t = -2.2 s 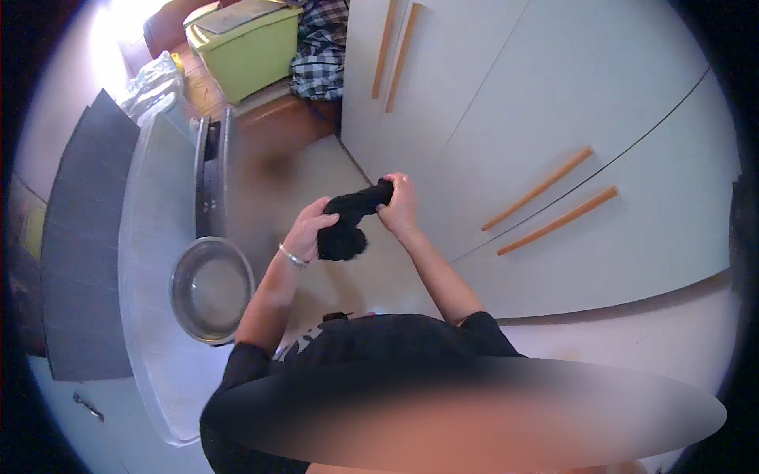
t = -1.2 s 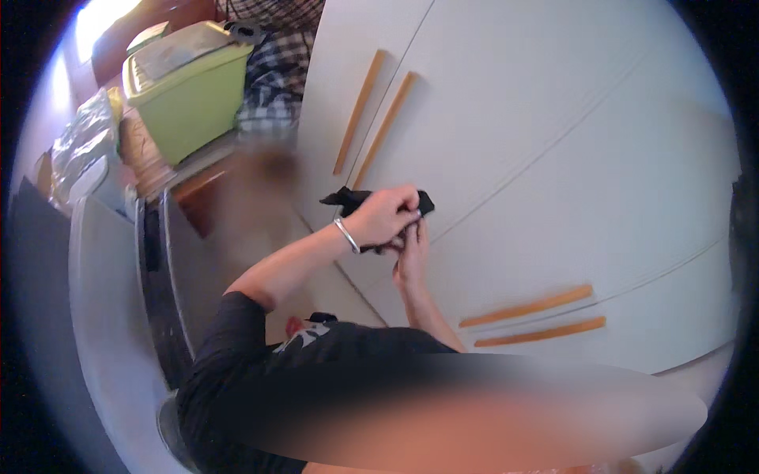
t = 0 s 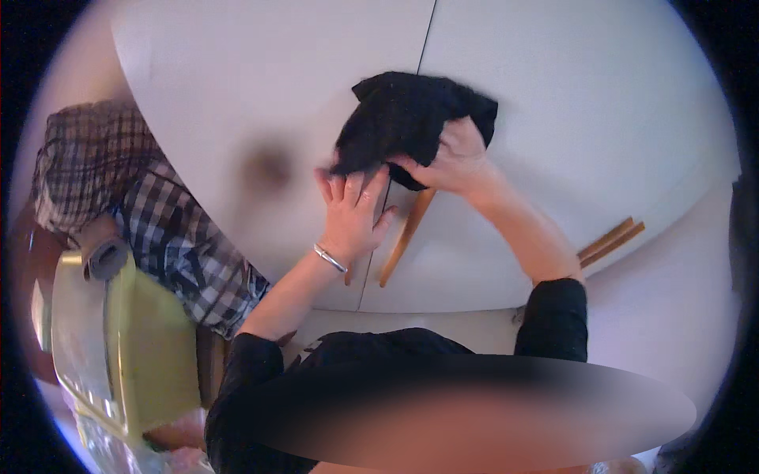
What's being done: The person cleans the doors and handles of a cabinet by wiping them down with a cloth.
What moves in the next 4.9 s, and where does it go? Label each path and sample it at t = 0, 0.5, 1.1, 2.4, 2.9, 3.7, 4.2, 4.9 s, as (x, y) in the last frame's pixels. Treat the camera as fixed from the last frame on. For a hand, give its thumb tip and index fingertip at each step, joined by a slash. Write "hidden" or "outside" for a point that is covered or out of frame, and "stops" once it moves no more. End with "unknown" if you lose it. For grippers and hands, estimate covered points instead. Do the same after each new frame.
black cleaning cloth: (409, 121) (615, 32) outside hidden outside (197, 85) (213, 154) (185, 120)
left hand: (389, 211)/(386, 168) (395, 212)/(398, 174) (393, 214)/(402, 180) (317, 249)/(315, 208) (310, 248)/(307, 206) (231, 61)/(169, 36) (254, 145)/(213, 102) (230, 97)/(186, 61)
right hand: (405, 143)/(406, 88) outside unknown

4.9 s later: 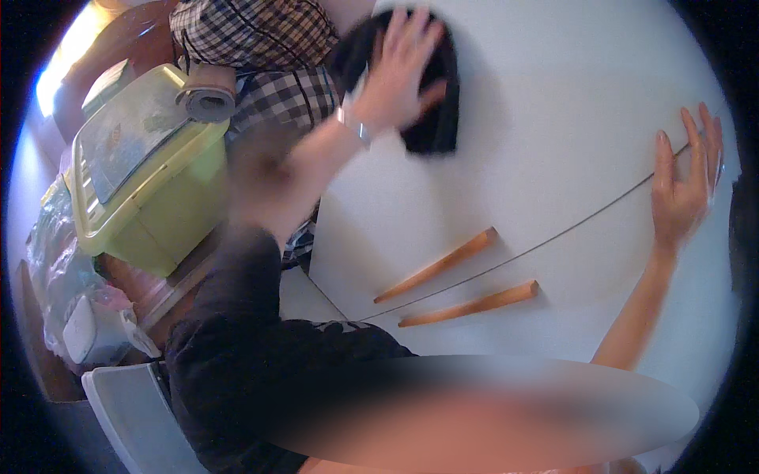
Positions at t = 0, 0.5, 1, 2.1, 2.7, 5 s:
black cleaning cloth: (406, 71) (423, 155) (614, 81) (488, 114) (564, 68) (562, 236)
left hand: (452, 91)/(450, 31) (463, 174)/(469, 118) (636, 52)/outside (519, 155)/(547, 103) (601, 120)/(621, 59) (429, 228)/(435, 206)
right hand: (680, 143)/(690, 119) (671, 132)/(684, 111) (673, 136)/(686, 115) (675, 141)/(687, 119) (654, 133)/(683, 109) (608, 165)/(658, 153)

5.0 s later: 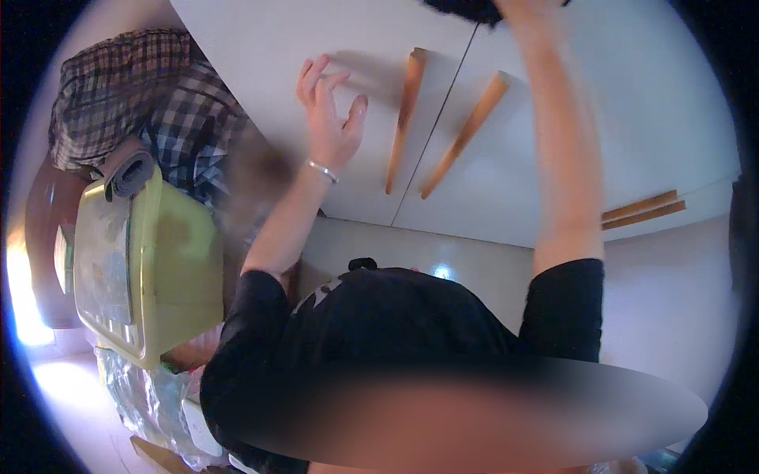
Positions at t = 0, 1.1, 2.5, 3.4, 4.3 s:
black cleaning cloth: (474, 8) (400, 63) (488, 73) (502, 95) hidden
left hand: (362, 97)/(349, 76) (333, 9)/outside (327, 16)/outside (328, 20)/(313, 1) (319, 23)/(305, 4)

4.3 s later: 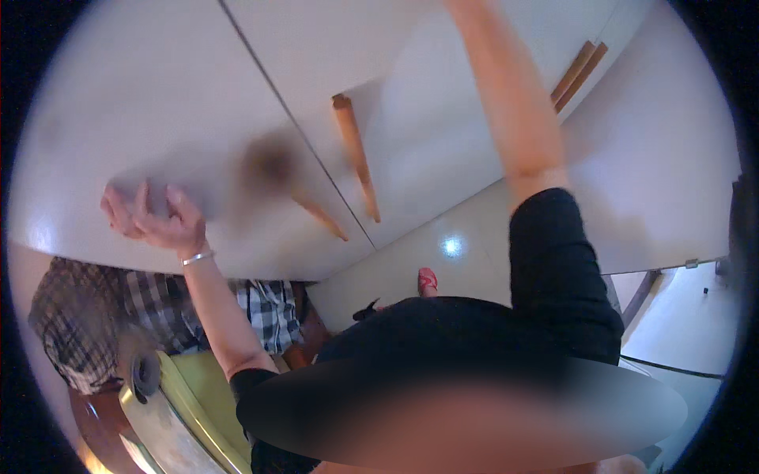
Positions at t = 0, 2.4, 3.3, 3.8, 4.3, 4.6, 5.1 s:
black cleaning cloth: hidden hidden hidden hidden (614, 32) (610, 24) (602, 10)
left hand: (167, 183)/(143, 181) (366, 76)/(331, 61) (476, 33)/(456, 8) (500, 22)/outside (505, 28)/(500, 2) (506, 29)/(504, 2) unknown

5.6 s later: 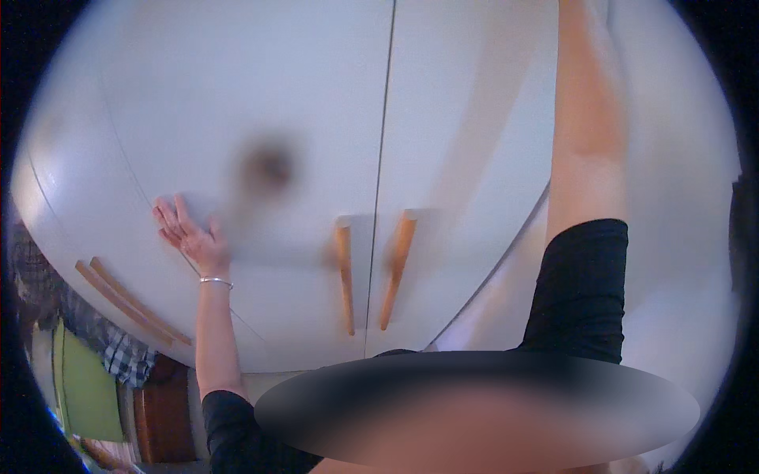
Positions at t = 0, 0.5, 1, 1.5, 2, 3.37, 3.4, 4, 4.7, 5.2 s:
black cleaning cloth: (454, 163) (450, 179) (506, 80) (504, 75) (527, 92) (594, 62) (596, 58) (567, 54) (315, 53) (532, 159)

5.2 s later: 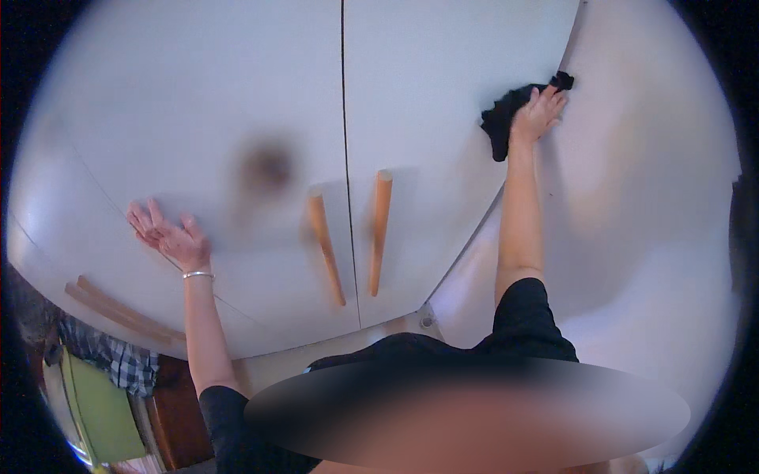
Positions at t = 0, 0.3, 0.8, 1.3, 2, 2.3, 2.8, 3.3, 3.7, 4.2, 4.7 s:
black cleaning cloth: (516, 114) (425, 93) (416, 143) (368, 268) (493, 84) (397, 112) (446, 90) (405, 101) (420, 96) (443, 100) (421, 126)
left hand: (184, 209)/(151, 195) (184, 209)/(150, 197) (186, 206)/(152, 194) (347, 261)/(339, 230) (342, 217)/(336, 188) (330, 216)/(337, 191) (336, 219)/(336, 193) (334, 218)/(336, 192) (336, 218)/(337, 192) stops
right hand: (532, 86)/(553, 83) (414, 59)/(435, 24) (386, 137)/(384, 113) (375, 210)/(363, 182) (457, 68)/(484, 44) (404, 98)/(396, 70) (392, 101)/(418, 47) (376, 107)/(392, 33) (386, 106)/(411, 31) (397, 122)/(416, 60) (391, 163)/(404, 82)

